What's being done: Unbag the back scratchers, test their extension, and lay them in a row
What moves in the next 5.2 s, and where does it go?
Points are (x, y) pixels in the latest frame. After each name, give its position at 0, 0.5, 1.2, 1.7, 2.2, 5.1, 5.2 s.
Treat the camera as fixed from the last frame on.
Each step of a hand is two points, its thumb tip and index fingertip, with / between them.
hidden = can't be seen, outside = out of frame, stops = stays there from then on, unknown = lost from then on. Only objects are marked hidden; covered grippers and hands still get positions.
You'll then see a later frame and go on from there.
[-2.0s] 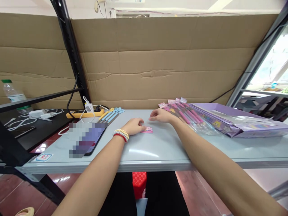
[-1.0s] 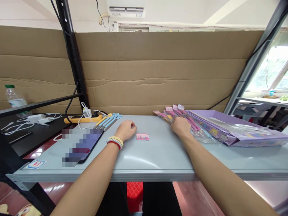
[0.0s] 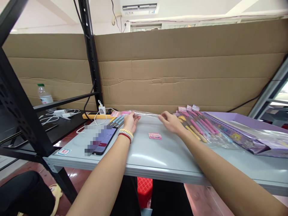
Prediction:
pink telescopic back scratcher: (140, 114) (140, 117) (143, 115) (147, 115) (175, 111) (142, 108) (140, 108)
pink handle grip: hidden hidden hidden hidden hidden (216, 99) (196, 101)
left hand: (135, 112)/(134, 113) (135, 113)/(134, 113) (139, 110)/(136, 112) (140, 111)/(137, 113) (129, 112)/(127, 112) (145, 111)/(142, 113) (145, 110)/(142, 112)
right hand: (157, 117)/(160, 119) (162, 121)/(164, 119) (159, 123)/(159, 122) (163, 119)/(164, 122) (192, 114)/(191, 115) (218, 98)/(221, 109) (193, 102)/(196, 110)

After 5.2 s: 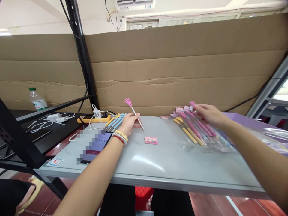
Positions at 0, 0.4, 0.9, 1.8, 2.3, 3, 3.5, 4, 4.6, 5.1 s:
pink telescopic back scratcher: (135, 114) (120, 114) (126, 116) (127, 116) (128, 118) (134, 113) (150, 109) (161, 125) (151, 127) (153, 127)
pink handle grip: (194, 105) (145, 125) (148, 126) (147, 129) (148, 129) (145, 128) (141, 131) (140, 129) (133, 128) (138, 129)
left hand: (141, 115)/(138, 117) (126, 113)/(125, 115) (130, 114)/(129, 115) (131, 115)/(131, 117) (133, 117)/(132, 118) (139, 115)/(141, 119) (145, 117)/(146, 123) (149, 130)/(139, 135) (132, 130)/(132, 131) (135, 131)/(134, 130)
right hand: (191, 105)/(194, 114) (142, 128)/(141, 127) (143, 127)/(142, 127) (143, 127)/(143, 130) (143, 127)/(143, 130) (141, 125)/(141, 129) (142, 120)/(145, 127) (193, 106)/(182, 112) (161, 118)/(164, 126) (162, 124)/(162, 126)

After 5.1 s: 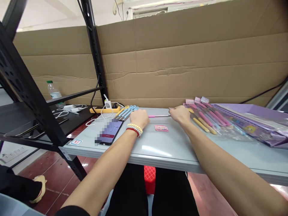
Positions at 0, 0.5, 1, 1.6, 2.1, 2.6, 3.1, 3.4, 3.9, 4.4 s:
pink telescopic back scratcher: (162, 116) (167, 114) (167, 116) (167, 114) (165, 116) (160, 111) (161, 110) (161, 109) (181, 106) (220, 104)
pink handle grip: (148, 117) (154, 116) (155, 117) (154, 116) (153, 118) (150, 115) (151, 116) (151, 114) (143, 113) (138, 111)
left hand: (144, 118)/(144, 118) (154, 118)/(151, 119) (162, 116)/(153, 124) (161, 115)/(155, 122) (160, 117)/(155, 123) (156, 114)/(154, 116) (155, 114)/(157, 113) (157, 113)/(156, 114) (149, 113)/(149, 115) (147, 111)/(148, 111)
right hand: (171, 113)/(171, 115) (176, 110)/(178, 112) (176, 113)/(177, 114) (173, 110)/(176, 111) (172, 109)/(175, 112) (169, 103)/(171, 105) (162, 101)/(159, 110) (162, 100)/(162, 108) (217, 96)/(213, 98) unknown

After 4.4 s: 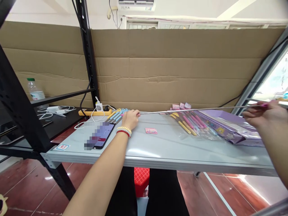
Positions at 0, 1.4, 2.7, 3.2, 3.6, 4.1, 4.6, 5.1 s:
pink telescopic back scratcher: (198, 109) (160, 111) (148, 111) (152, 110) (152, 109) (152, 109) (156, 110) (159, 113)
pink handle grip: (129, 114) (106, 106) (139, 116) (144, 116) (145, 117) (146, 116) (151, 116) (151, 120)
left hand: (138, 114)/(139, 114) (117, 107)/(117, 104) (145, 116)/(144, 115) (146, 116)/(147, 117) (147, 116)/(148, 115) (148, 113)/(149, 119) (154, 114)/(153, 123) (155, 119)/(153, 125)

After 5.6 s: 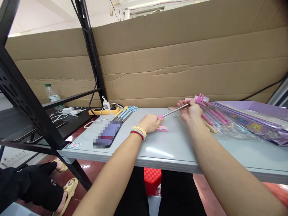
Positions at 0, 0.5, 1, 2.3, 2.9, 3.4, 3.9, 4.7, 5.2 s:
pink telescopic back scratcher: (179, 109) (180, 101) (186, 102) (190, 100) (187, 102) (190, 102) (187, 105) (184, 108) (184, 105)
pink handle grip: (158, 118) (157, 117) (161, 120) (161, 118) (162, 119) (161, 119) (134, 141) (137, 112) (132, 115)
left hand: (163, 118)/(157, 124) (162, 118)/(160, 122) (172, 128)/(162, 124) (175, 129)/(169, 119) (177, 122)/(162, 127) (178, 123)/(161, 128) (143, 131)/(138, 149) (136, 112)/(135, 112) (143, 110)/(141, 113)
right hand: (192, 97)/(188, 101) (163, 100)/(170, 110) (163, 105)/(176, 110) (165, 103)/(175, 111) (165, 104)/(177, 109) (168, 104)/(180, 108) unknown

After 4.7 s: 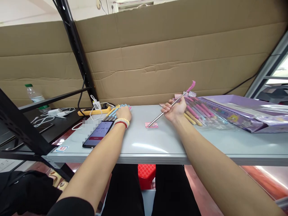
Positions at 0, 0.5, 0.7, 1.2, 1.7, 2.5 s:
pink telescopic back scratcher: (172, 104) (172, 101) (173, 98) (161, 110) (152, 112) (130, 112)
pink handle grip: (128, 110) (123, 113) (122, 115) (122, 115) (122, 115) hidden
left hand: (127, 111)/(126, 111) (134, 108)/(132, 111) (151, 111)/(148, 118) (143, 111)/(135, 120) (146, 114)/(143, 117) (127, 116)/(128, 115)
right hand: (185, 92)/(172, 102) (175, 90)/(171, 103) (170, 91)/(169, 101) (184, 95)/(181, 98) (159, 103)/(164, 102) (158, 104)/(160, 107)

